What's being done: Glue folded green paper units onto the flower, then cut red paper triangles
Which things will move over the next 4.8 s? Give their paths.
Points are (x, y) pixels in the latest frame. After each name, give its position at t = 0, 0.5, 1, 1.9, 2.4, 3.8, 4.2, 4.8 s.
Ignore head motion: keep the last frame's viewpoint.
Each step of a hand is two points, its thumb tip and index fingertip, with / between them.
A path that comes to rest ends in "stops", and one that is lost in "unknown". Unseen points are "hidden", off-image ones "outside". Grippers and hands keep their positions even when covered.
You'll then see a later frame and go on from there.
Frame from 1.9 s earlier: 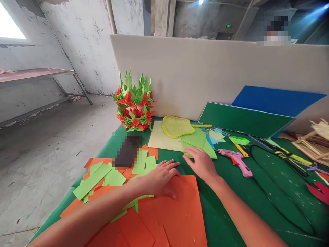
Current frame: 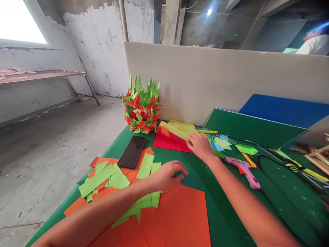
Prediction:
red paper sheet: (171, 141) (171, 141) (175, 144) (178, 147) (179, 164) (166, 225) (184, 219) (186, 219)
stack of pale yellow and green paper sheets: (181, 134) (182, 137) (182, 135) (185, 136) (189, 143) (192, 149) stops
left hand: (181, 176)/(187, 176) (161, 141)/(169, 133) (167, 135)/(167, 138) (173, 140)/(173, 141) (176, 145)/(172, 148) (146, 174)/(154, 153) (155, 184)/(166, 168) (164, 179)/(165, 156)
right hand: (188, 141)/(187, 144) (186, 142)/(188, 145) (187, 144)/(186, 146) (191, 141)/(187, 144) (190, 164)/(184, 162) unknown

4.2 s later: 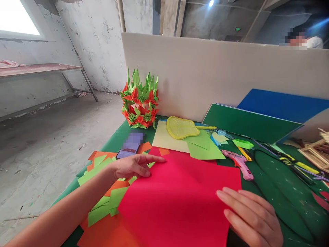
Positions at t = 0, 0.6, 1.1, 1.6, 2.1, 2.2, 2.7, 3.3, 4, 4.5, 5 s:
red paper sheet: (177, 202) (177, 202) (172, 170) (177, 182) (178, 190) (181, 188) (182, 184) (178, 187) (173, 200) (172, 196) (172, 196)
left hand: (152, 176)/(164, 161) (161, 171)/(162, 150) (156, 155)/(159, 158) (155, 152)/(152, 160) (174, 172)/(167, 173) (174, 171)/(166, 173) (172, 167)/(166, 166) (167, 168)/(165, 167) (168, 174)/(169, 173) (166, 172)/(166, 172) (164, 173)/(165, 173)
right hand: (230, 210)/(224, 217) (211, 188)/(189, 179) (205, 171)/(201, 173) (209, 170)/(210, 179) (212, 166)/(211, 161) (211, 167)/(211, 158) (197, 173)/(208, 156) (198, 175)/(209, 155) (185, 196)/(175, 181) (186, 197)/(174, 187) (185, 199)/(174, 189)

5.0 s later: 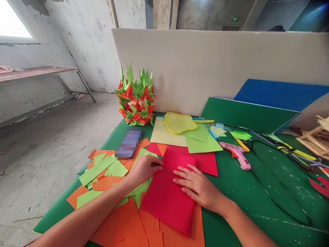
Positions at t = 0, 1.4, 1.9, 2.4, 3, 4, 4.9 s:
left hand: (162, 168)/(164, 167) (161, 166)/(164, 170) (161, 167)/(164, 169) (161, 167)/(164, 169) (164, 169)/(164, 172) (169, 176)/(164, 175) (169, 175)/(163, 175)
right hand: (183, 190)/(172, 182) (182, 189)/(171, 182) (182, 190)/(172, 182) (182, 190)/(172, 182) (182, 190)/(172, 182) (194, 169)/(192, 166) (193, 170)/(197, 172)

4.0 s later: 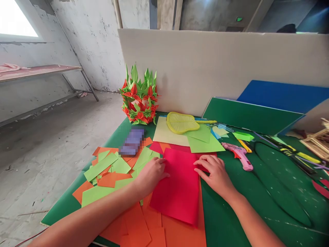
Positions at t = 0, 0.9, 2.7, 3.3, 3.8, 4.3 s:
red paper sheet: (177, 184) (177, 184) (171, 175) (172, 173) (176, 172) (172, 173)
yellow utility knife: (245, 146) (245, 146) (245, 146) (245, 138) (245, 133) (216, 156)
right hand: (196, 168)/(195, 165) (195, 168)/(199, 171) (189, 159)/(195, 164) unknown

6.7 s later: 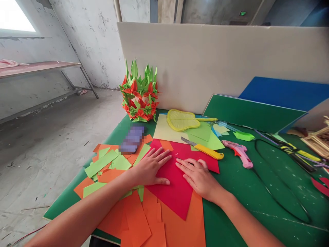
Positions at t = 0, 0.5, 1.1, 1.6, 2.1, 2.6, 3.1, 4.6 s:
yellow utility knife: (206, 150) (206, 150) (206, 150) (206, 150) (201, 148) (211, 151) (212, 166) (202, 166)
left hand: (170, 186)/(174, 156) (170, 187)/(173, 155) (169, 175)/(164, 149) (168, 168)/(166, 150) (170, 203)/(179, 174) (173, 177)/(173, 170) (168, 157)/(165, 160) (173, 176)/(176, 167)
right hand: (184, 174)/(175, 163) (197, 174)/(190, 174) (196, 173)/(191, 174) (200, 167)/(193, 165) (206, 157)/(202, 147) (215, 157)/(212, 145) (222, 168)/(211, 162) (204, 169)/(196, 162)

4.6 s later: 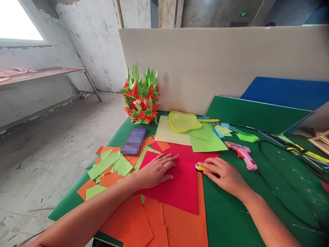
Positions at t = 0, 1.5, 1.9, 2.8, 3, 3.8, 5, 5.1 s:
red paper sheet: (171, 180) (170, 180) (173, 184) (176, 188) (177, 189) hidden (183, 195) (184, 195)
yellow utility knife: (205, 168) (213, 165) (206, 169) (205, 169) (205, 170) (205, 171) (216, 164) (216, 164)
left hand: (175, 178)/(178, 169) (175, 184)/(183, 166) (178, 195)/(186, 169) unknown
right hand: (207, 171)/(198, 164) (216, 167)/(205, 160) (211, 171)/(200, 163) (208, 172)/(198, 164) (209, 171)/(198, 164) (209, 173)/(198, 167) (218, 167)/(209, 158) (218, 166)/(210, 157)

